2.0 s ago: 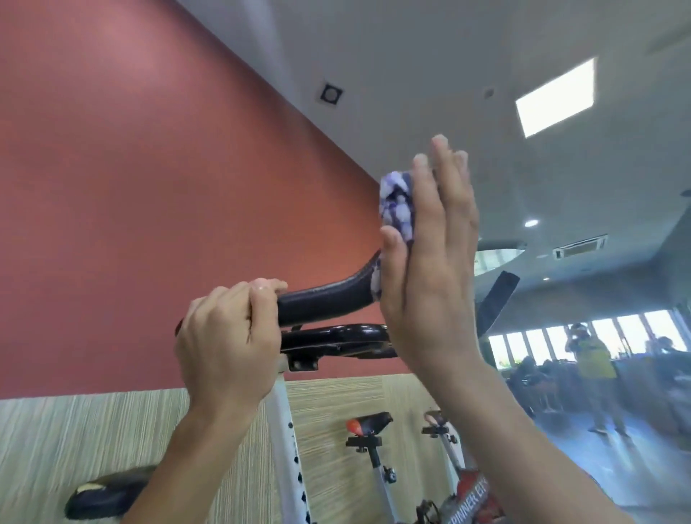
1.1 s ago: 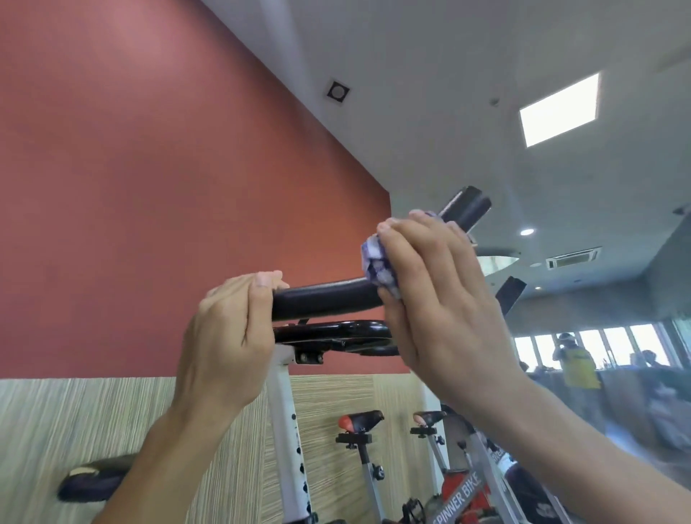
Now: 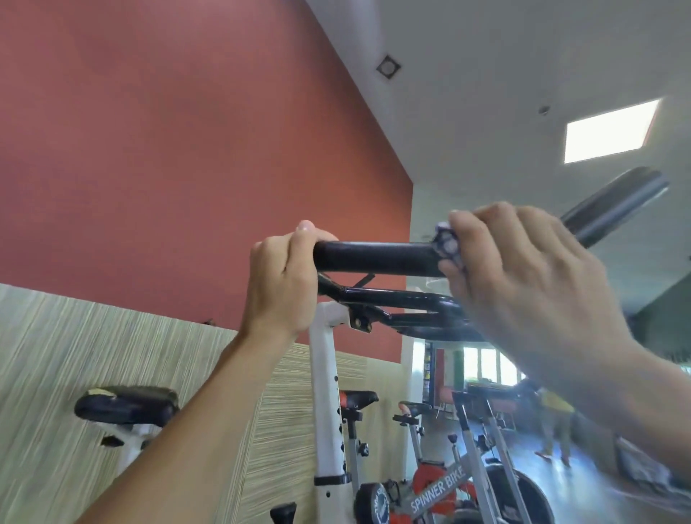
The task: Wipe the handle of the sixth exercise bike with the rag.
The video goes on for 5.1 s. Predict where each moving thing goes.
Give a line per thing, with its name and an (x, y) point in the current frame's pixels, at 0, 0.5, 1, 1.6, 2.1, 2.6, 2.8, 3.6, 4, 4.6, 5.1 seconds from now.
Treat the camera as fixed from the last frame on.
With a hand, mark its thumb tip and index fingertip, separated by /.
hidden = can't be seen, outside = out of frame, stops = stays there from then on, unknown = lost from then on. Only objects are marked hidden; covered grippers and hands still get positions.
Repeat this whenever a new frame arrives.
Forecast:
blue and white checkered rag: (448, 244) (429, 240) (433, 235) (293, 259) (297, 283) (312, 289) (388, 293) (448, 307) (423, 311) (356, 297) (331, 286)
left hand: (301, 226)/(343, 254) (299, 219)/(343, 244) (301, 222)/(350, 249) (212, 224)/(272, 236) (267, 242)/(298, 266) (311, 255)/(316, 283) (323, 260)/(327, 275) (327, 265)/(314, 286) (325, 270)/(315, 292) (331, 269)/(318, 293) (302, 257)/(305, 290)
right hand: (460, 237)/(478, 211) (436, 236)/(455, 232) (441, 233)/(471, 252) (300, 255)/(315, 270) (280, 261)/(287, 280) (324, 279)/(316, 299) (403, 290)/(388, 293) (454, 298)/(436, 309) (419, 295)/(412, 305) (363, 302)/(362, 305) (340, 277)/(328, 294)

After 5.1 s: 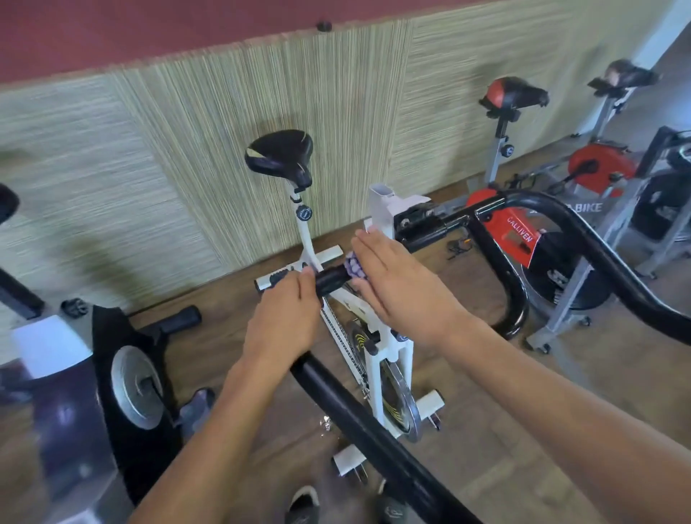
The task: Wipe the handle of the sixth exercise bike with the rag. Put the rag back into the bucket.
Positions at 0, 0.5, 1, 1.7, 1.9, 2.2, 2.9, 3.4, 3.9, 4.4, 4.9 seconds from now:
blue and white checkered rag: (354, 266) (305, 269) (325, 290) (360, 327) (354, 267) (358, 271) (434, 319) (523, 320) outside outside outside
left hand: (311, 262)/(318, 292) (270, 267)/(305, 289) (181, 289)/(236, 293) (303, 233)/(335, 266) (321, 247)/(331, 288) (318, 255)/(321, 284) (336, 253)/(320, 280) (429, 265)/(426, 264) outside outside outside
right hand: (357, 275)/(362, 250) (306, 261)/(322, 269) (262, 317)/(281, 317) (359, 334)/(349, 297) (354, 272)/(358, 251) (376, 284)/(378, 251) (442, 328)/(449, 294) (520, 306)/(521, 270) outside outside outside

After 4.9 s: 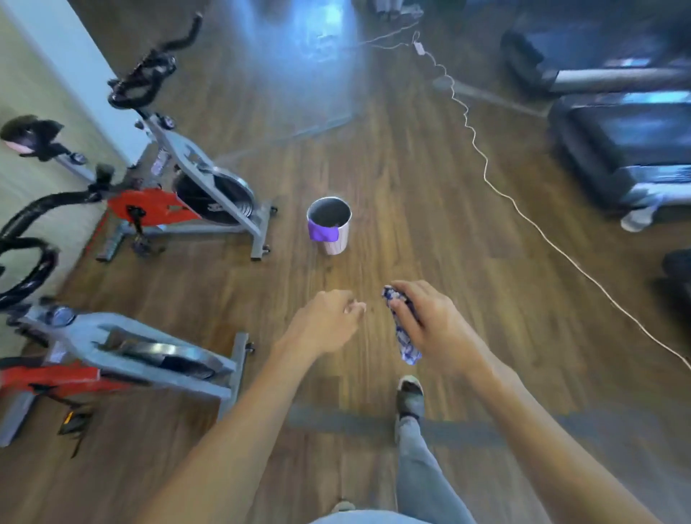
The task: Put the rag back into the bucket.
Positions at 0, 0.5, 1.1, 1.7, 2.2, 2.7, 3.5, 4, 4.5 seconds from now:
blue and white checkered rag: (403, 326) (417, 159) (368, 113) (350, 149) (340, 167) (341, 168) (357, 185) (346, 215) (347, 212)
left hand: (360, 303)/(347, 323) (386, 163)/(383, 171) (356, 118)/(359, 124) (345, 154)/(348, 154) (345, 168)/(339, 169) (345, 173)/(333, 172) (357, 185)/(355, 190) (345, 216)/(343, 225) (351, 215)/(341, 217)
right hand: (394, 303)/(389, 292) (410, 152)/(405, 149) (374, 113)/(367, 112) (342, 146)/(341, 151) (338, 162)/(338, 167) (341, 165)/(337, 164) (352, 181)/(347, 181) (342, 213)/(336, 215) (353, 208)/(342, 208)

